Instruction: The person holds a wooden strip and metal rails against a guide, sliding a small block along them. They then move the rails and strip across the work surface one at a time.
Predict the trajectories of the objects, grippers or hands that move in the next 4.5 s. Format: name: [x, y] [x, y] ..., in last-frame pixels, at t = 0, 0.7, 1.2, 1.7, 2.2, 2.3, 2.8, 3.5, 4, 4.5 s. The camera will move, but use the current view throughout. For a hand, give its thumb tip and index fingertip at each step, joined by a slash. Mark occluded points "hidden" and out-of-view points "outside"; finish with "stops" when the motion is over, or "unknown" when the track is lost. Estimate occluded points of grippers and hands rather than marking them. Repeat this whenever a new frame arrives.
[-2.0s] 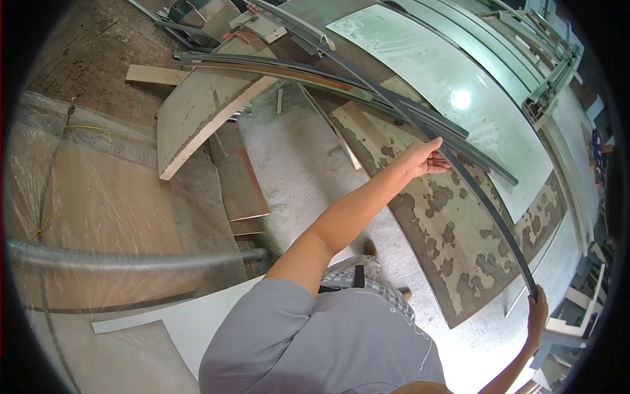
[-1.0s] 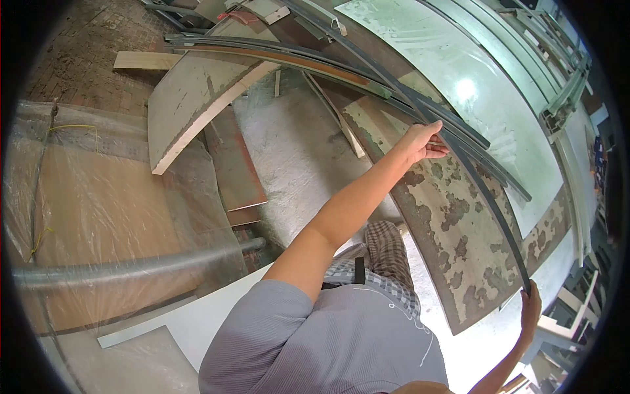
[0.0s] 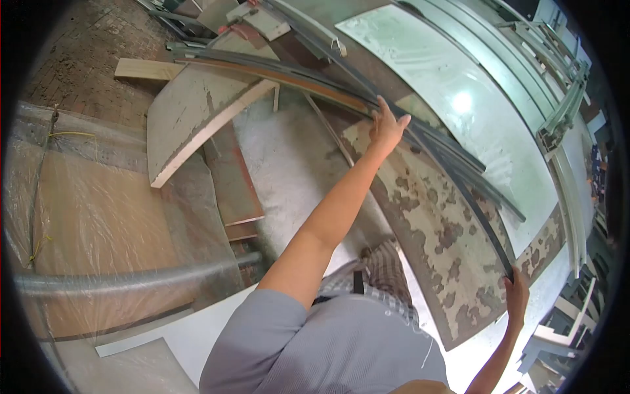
long dark grey strip: [411, 130] [402, 117] [391, 105] [366, 80] [355, 67] [353, 65] [349, 59] [335, 49] [326, 44] [323, 41]
left hand: [409, 119]/[375, 98] [397, 103]/[363, 84] [383, 90]/[362, 79] [362, 71]/[342, 63] [351, 60]/[332, 53] [350, 59]/[332, 53] [347, 56]/[329, 50] [333, 46]/[316, 43] [325, 41]/[311, 38] [324, 40]/[309, 35]
right hand: [507, 283]/[513, 268] [503, 282]/[511, 262] [499, 259]/[507, 240] [485, 221]/[490, 200] [475, 199]/[478, 177] [474, 197]/[477, 176] [469, 190]/[473, 168] [448, 160]/[453, 139] [437, 145]/[439, 124] [430, 144]/[433, 122]

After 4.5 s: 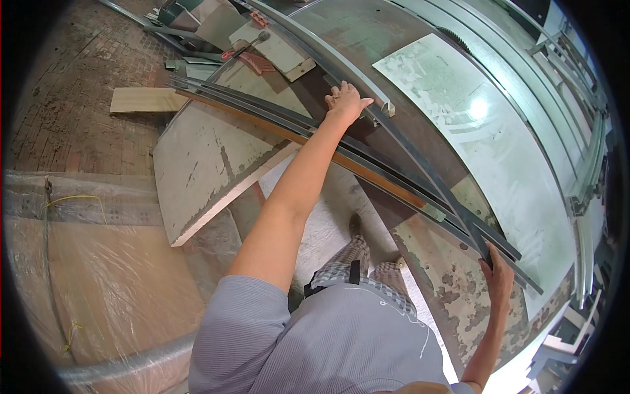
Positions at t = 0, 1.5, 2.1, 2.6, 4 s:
long dark grey strip: [377, 113] [342, 78] [335, 71] [324, 63] [296, 48]
left hand: [371, 101]/[349, 89] [339, 72]/[321, 64] [334, 65]/[316, 59] [325, 59]/[309, 52] [329, 64]/[313, 53]
right hand: [483, 262]/[491, 241] [454, 209]/[460, 189] [446, 200]/[451, 179] [432, 182]/[437, 162] [410, 161]/[414, 142]

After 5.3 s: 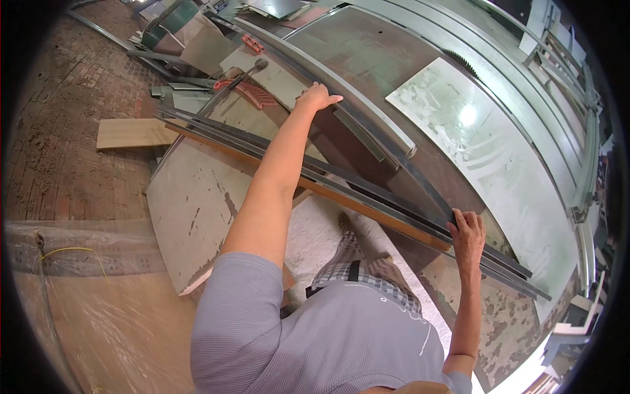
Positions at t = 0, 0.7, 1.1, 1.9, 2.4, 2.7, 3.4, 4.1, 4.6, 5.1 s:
long dark grey strip: [344, 104] [329, 90] [318, 81] [302, 71] [295, 65] [293, 64] [274, 56] [263, 46] [260, 44] [261, 50]
left hand: [340, 100]/[321, 86] [325, 89]/[310, 80] [318, 81]/[301, 73] [305, 72]/[290, 65] [297, 66]/[284, 62] [296, 66]/[284, 61] [311, 74]/[294, 65] [294, 61]/[280, 58] [286, 56]/[273, 53] [298, 63]/[284, 56]
right hand: [452, 226]/[457, 210] [433, 200]/[435, 182] [419, 185]/[418, 164] [395, 160]/[384, 143] [387, 148]/[369, 127] [385, 145]/[366, 124] [378, 136]/[360, 117] [349, 109]/[333, 94] [334, 96]/[319, 84] [330, 92]/[315, 82]

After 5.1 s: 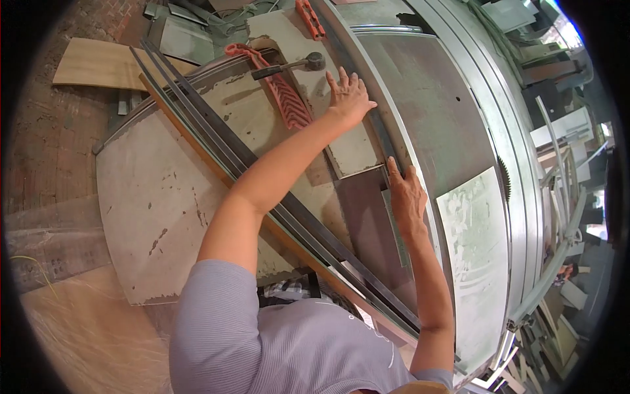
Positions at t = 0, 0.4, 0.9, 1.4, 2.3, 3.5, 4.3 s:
long dark grey strip: [337, 51] [335, 51] [334, 46] [329, 34] [325, 26] outside [372, 204]
left hand: [374, 101]/[358, 75] [373, 104]/[357, 78] [368, 94]/[350, 70] [359, 74]/[341, 55] [353, 56]/[333, 41] [372, 1]/[388, 6] [449, 325]/[441, 308]
right hand: [401, 183]/[392, 159] [402, 192]/[394, 165] [397, 180]/[389, 152] [390, 151]/[379, 125] [390, 118]/[390, 109] [439, 52]/[445, 50] [450, 351]/[457, 344]

